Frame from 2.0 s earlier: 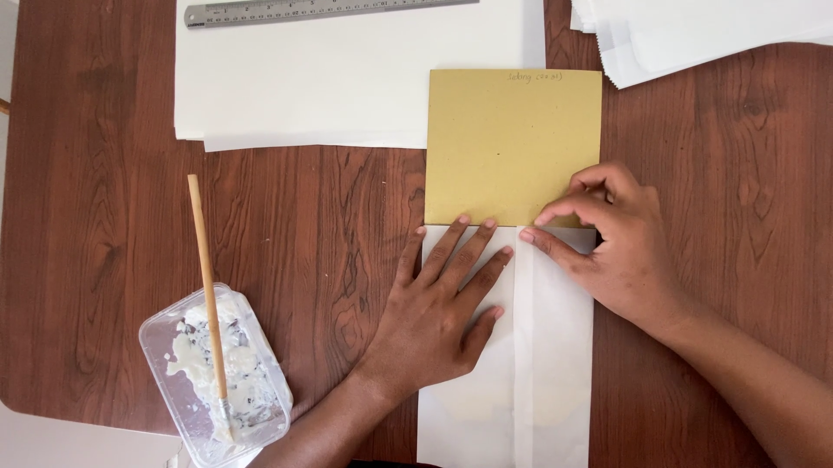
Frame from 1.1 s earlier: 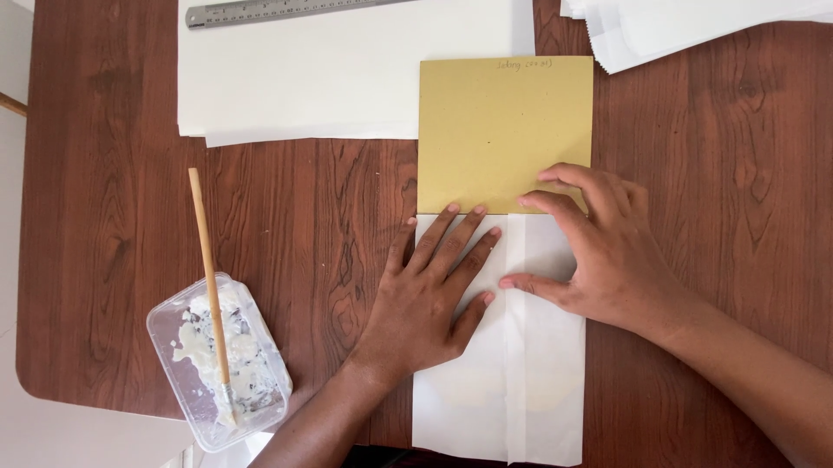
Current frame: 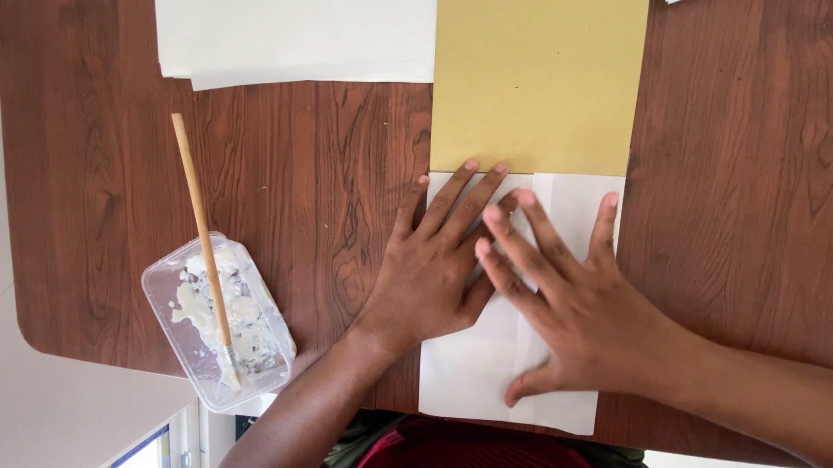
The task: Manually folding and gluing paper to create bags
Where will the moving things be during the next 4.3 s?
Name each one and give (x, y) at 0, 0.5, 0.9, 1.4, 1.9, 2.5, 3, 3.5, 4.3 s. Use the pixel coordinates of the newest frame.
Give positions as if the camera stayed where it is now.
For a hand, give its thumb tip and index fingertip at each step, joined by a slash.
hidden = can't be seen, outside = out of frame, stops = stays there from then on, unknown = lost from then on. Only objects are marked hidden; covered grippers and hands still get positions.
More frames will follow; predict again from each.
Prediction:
white paper bag: (518, 299) (520, 301) (525, 313) (530, 322) (533, 323) (536, 345) (526, 328) (532, 318) (524, 293)
left hand: (501, 263)/(516, 194) (503, 268)/(517, 201) (497, 398)/(512, 340) (469, 426)/(490, 394) (437, 409)/(493, 372) (450, 400)/(505, 346) (460, 375)/(502, 313) (530, 414)/(528, 317) (534, 330)/(527, 322)
right hand: (497, 415)/(479, 245) (503, 408)/(477, 278) (647, 123)/(648, 118) (634, 146)/(640, 132) (643, 155)/(645, 140) (647, 164)/(655, 146) (562, 460)/(581, 402) (548, 370)/(562, 335) (574, 360)/(566, 318)

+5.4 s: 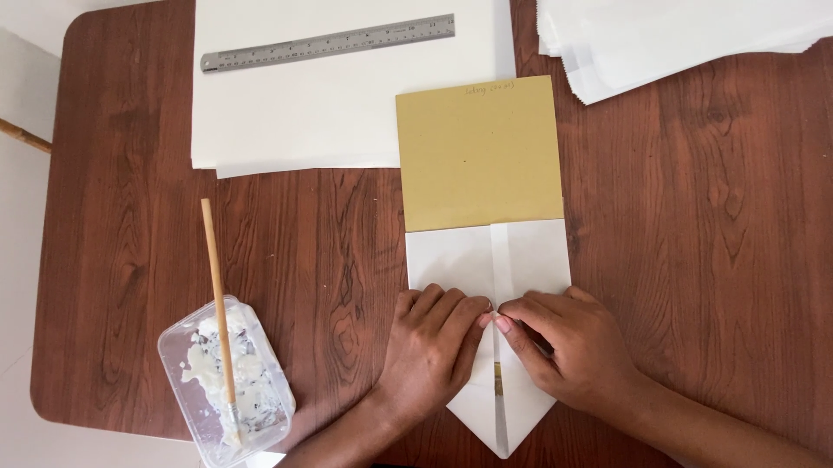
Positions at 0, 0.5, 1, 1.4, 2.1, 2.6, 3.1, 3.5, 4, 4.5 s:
white paper bag: (495, 325) (496, 328) (494, 324) (495, 326) (494, 325) (495, 322) (496, 326) (496, 330) (494, 334) (484, 374)
left hand: (485, 313)/(483, 314) (486, 313)/(483, 314) (482, 310)/(481, 310) (481, 311)/(475, 315) (477, 356)/(496, 299) (467, 344)/(488, 293) (458, 336)/(487, 293) (460, 337)/(475, 283) (450, 342)/(474, 313) outside/(461, 428)
right hand: (502, 319)/(499, 323) (497, 314)/(490, 320) (503, 327)/(507, 315) (507, 328)/(517, 323) (506, 320)/(519, 310) outside/(443, 407) outside (518, 450)/(482, 425) (531, 362)/(493, 336) (509, 408)/(484, 372)

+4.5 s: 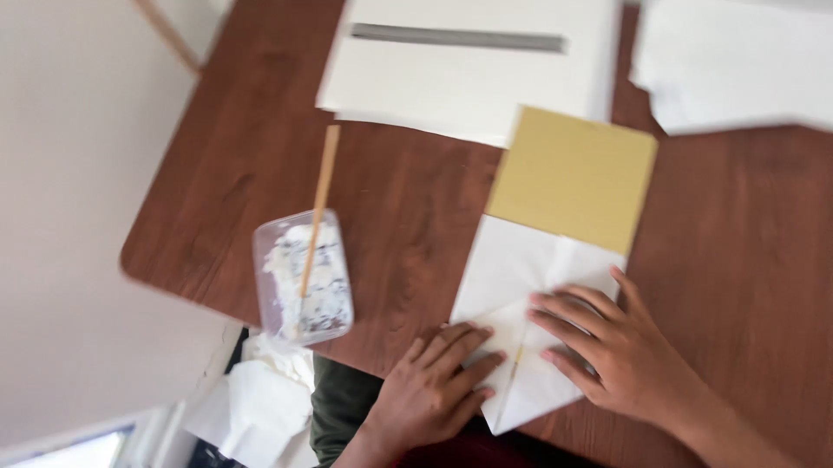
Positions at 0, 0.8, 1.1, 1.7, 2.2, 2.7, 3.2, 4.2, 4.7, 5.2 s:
white paper bag: (531, 319) (515, 252) (549, 242) (503, 309) (494, 328) (479, 342) (484, 332) (535, 305) stops
clear plastic glue tub: (303, 277) (303, 277) (307, 280) (345, 300) stops
wooden-handled glue brush: (316, 226) (316, 226) (316, 226) (316, 226) (359, 213) (403, 268) (522, 286) (655, 286) (644, 336) (566, 385)
left hand: (493, 392)/(500, 358) (474, 399)/(516, 340) (525, 343)/(522, 333) (487, 372)/(502, 351) (480, 386)/(483, 363) (470, 386)/(471, 368) (462, 389)/(467, 365) (484, 354)/(493, 342) stops
right hand: (545, 354)/(530, 318) (425, 310)/(408, 294) (364, 324)/(342, 294) (326, 233)/(355, 217) (353, 224)/(365, 223) (389, 276)/(402, 276) (549, 266)/(549, 280) (637, 281)/(636, 315) (632, 330)/(642, 356) (584, 374)/(592, 393)

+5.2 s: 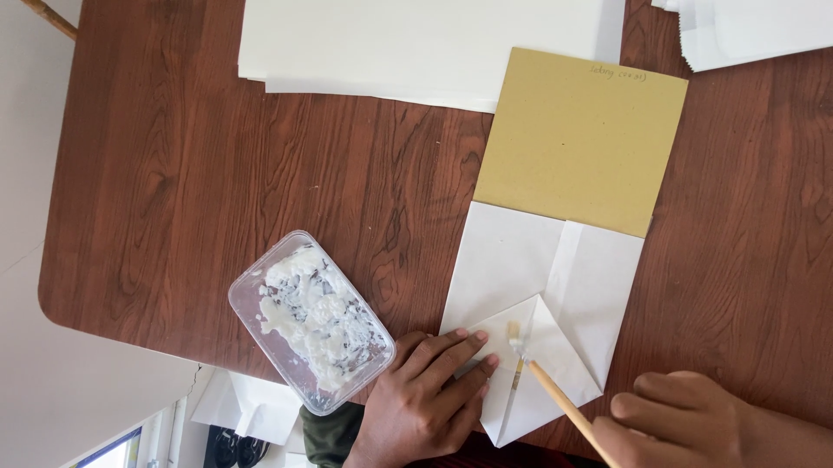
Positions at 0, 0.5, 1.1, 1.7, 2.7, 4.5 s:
wooden-handled glue brush: (586, 429) (594, 427) (585, 424) (638, 398) (614, 420) (663, 321)
right hand: (607, 414)/(616, 427) (628, 426)/(632, 442) (606, 418)/(618, 425) (668, 399)/(690, 432) (642, 427)/(639, 431) (698, 320)/(708, 329)

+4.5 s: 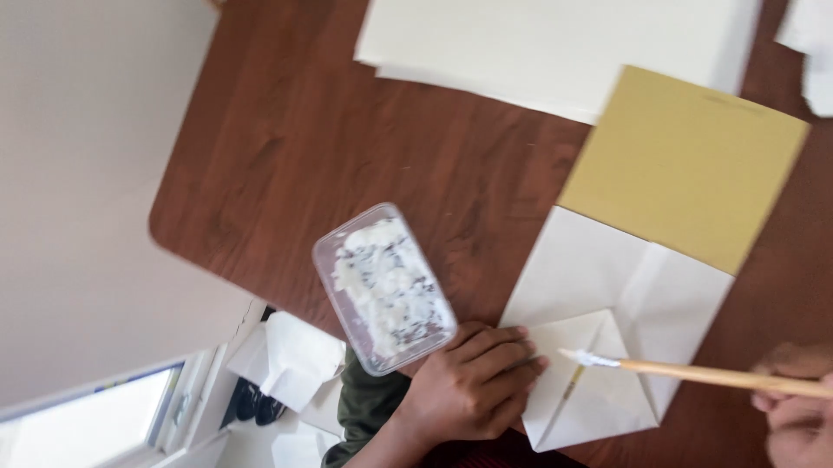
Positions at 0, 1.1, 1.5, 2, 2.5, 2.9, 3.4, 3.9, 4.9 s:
white paper bag: (605, 328) (546, 363) (549, 362) (548, 342) (576, 333) (598, 337) stops
wooden-handled glue brush: (722, 377) (422, 303) (451, 251) (477, 266) (789, 313) (794, 355) outside outside outside
left hand: (530, 379)/(545, 363) (507, 395)/(509, 383) (513, 395)/(511, 383) (513, 394)/(510, 381) (519, 398)/(527, 375) (561, 446)/(562, 372) (556, 423)/(555, 370) (557, 424)/(556, 370) (553, 414)/(554, 370)
right hand: (765, 383)/(775, 395) (383, 299)/(387, 290) (423, 262)/(431, 265) (488, 245)/(494, 250) outside (814, 354)/(789, 348) outside outside outside

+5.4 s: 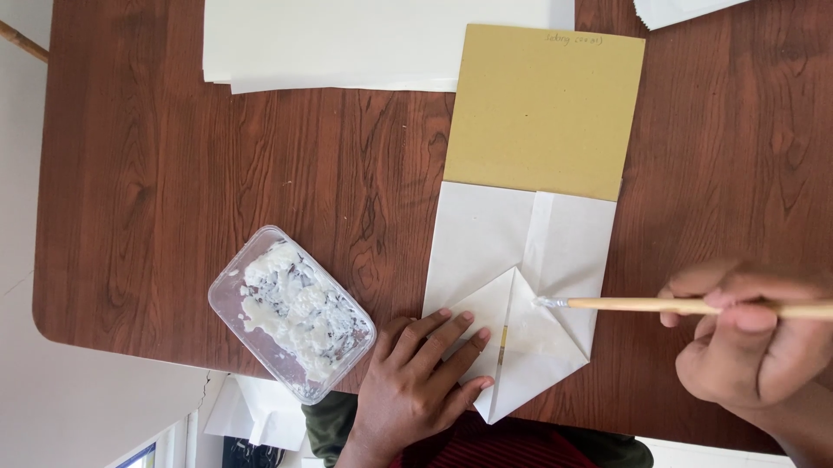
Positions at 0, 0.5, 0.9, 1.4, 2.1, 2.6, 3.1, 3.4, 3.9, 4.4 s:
wooden-handled glue brush: (690, 307) (688, 308) (681, 378) (675, 372) (673, 421) (672, 406) (675, 424) (709, 298) (607, 426) (681, 383)
left hand: (490, 378)/(485, 334) (491, 376)/(485, 334) (492, 376)/(485, 334) (492, 374)/(485, 335) (491, 373)/(484, 336) (491, 373)/(485, 337) (491, 371)/(487, 337) (492, 372)/(487, 337) (478, 362)/(478, 337) (465, 353)/(466, 341)
right hand: (734, 309)/(722, 302) (723, 318)/(706, 302) (692, 366)/(706, 387) (694, 376)/(685, 373) (681, 382)/(728, 450) (690, 366)/(723, 431) (705, 417)/(714, 442) (723, 267)/(721, 286) (629, 466)/(656, 455) (687, 378)/(695, 390)

